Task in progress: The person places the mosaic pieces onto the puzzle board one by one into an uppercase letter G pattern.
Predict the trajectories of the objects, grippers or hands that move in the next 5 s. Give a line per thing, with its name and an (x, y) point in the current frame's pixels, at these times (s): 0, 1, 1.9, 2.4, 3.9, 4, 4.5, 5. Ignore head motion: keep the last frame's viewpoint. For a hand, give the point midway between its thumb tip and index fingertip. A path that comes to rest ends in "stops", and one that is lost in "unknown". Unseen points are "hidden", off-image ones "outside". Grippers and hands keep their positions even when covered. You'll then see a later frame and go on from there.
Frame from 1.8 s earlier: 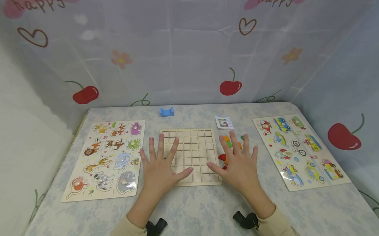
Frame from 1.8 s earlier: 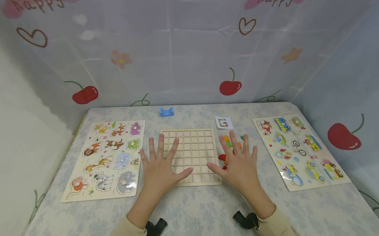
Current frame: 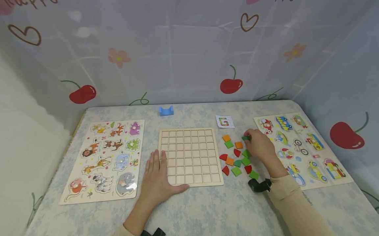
dark green quarter-circle tile: (246, 138) (224, 135) (207, 139) (200, 138) (195, 135) stops
right hand: (247, 140) (223, 137) (208, 138) (200, 137) (202, 140) (209, 139) (240, 141) (240, 146)

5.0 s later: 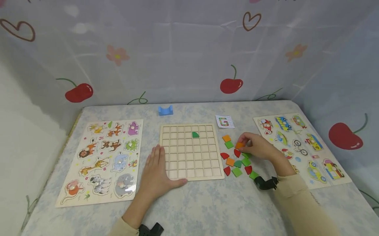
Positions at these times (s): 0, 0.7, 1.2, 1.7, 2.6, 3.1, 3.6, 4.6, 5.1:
orange square tile: (240, 146) (202, 137) (190, 134) stops
light green square tile: (229, 144) (229, 144) (229, 144) (229, 144) (229, 144) (227, 144) (221, 139) (181, 133) (181, 135)
right hand: (241, 147) (204, 136) (190, 133) (189, 135) (231, 146) (228, 145) (223, 140) (183, 134) (183, 137)

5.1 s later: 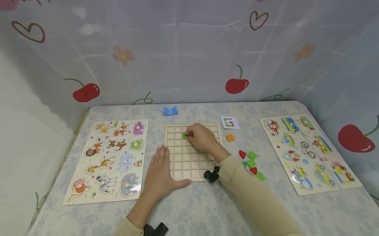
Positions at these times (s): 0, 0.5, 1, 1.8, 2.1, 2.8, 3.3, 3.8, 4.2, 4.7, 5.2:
dark green quarter-circle tile: (245, 164) (245, 164) (245, 164) (242, 163) (240, 153) (193, 136) (180, 135) stops
right hand: (187, 138) (216, 139) (241, 159) (245, 164) (242, 153) (195, 135) (181, 135) (180, 137) (184, 139) (217, 141) (247, 151)

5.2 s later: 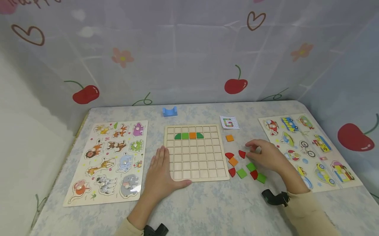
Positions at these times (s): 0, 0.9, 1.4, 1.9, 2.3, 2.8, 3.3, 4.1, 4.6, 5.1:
light green square tile: hidden (245, 147) (209, 139) (181, 141) (177, 142) stops
orange square tile: (230, 138) (230, 138) (230, 138) (230, 138) (230, 138) (230, 138) (230, 138) (230, 139) (229, 141) (204, 142)
right hand: (247, 151) (246, 148) (211, 139) (182, 141) (179, 142) (178, 144) (187, 141) (233, 141) (233, 141) (205, 142)

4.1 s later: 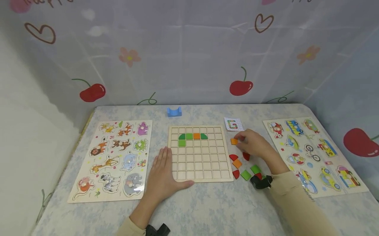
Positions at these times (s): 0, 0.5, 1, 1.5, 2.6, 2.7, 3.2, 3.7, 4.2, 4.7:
orange square tile: (234, 141) (234, 142) (208, 142) (183, 150) stops
light green square tile: (246, 175) (246, 175) (246, 175) (246, 175) (246, 175) (246, 175) (246, 175) (246, 175) (240, 162) (204, 155)
right hand: (237, 142) (237, 143) (210, 143) (185, 150) (205, 151) (216, 151) (243, 168) (246, 176) (241, 164) (206, 156)

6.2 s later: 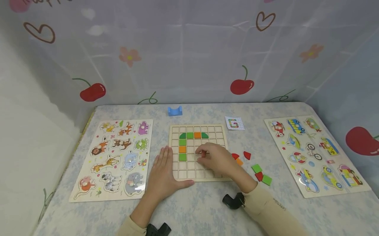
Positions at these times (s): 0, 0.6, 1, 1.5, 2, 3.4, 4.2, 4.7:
red quarter-circle tile: (247, 155) (247, 154) (249, 155) (211, 155) (184, 163) stops
right hand: (199, 157) (246, 154) (247, 157) (211, 158) (184, 165) (183, 168) (183, 167) (195, 167)

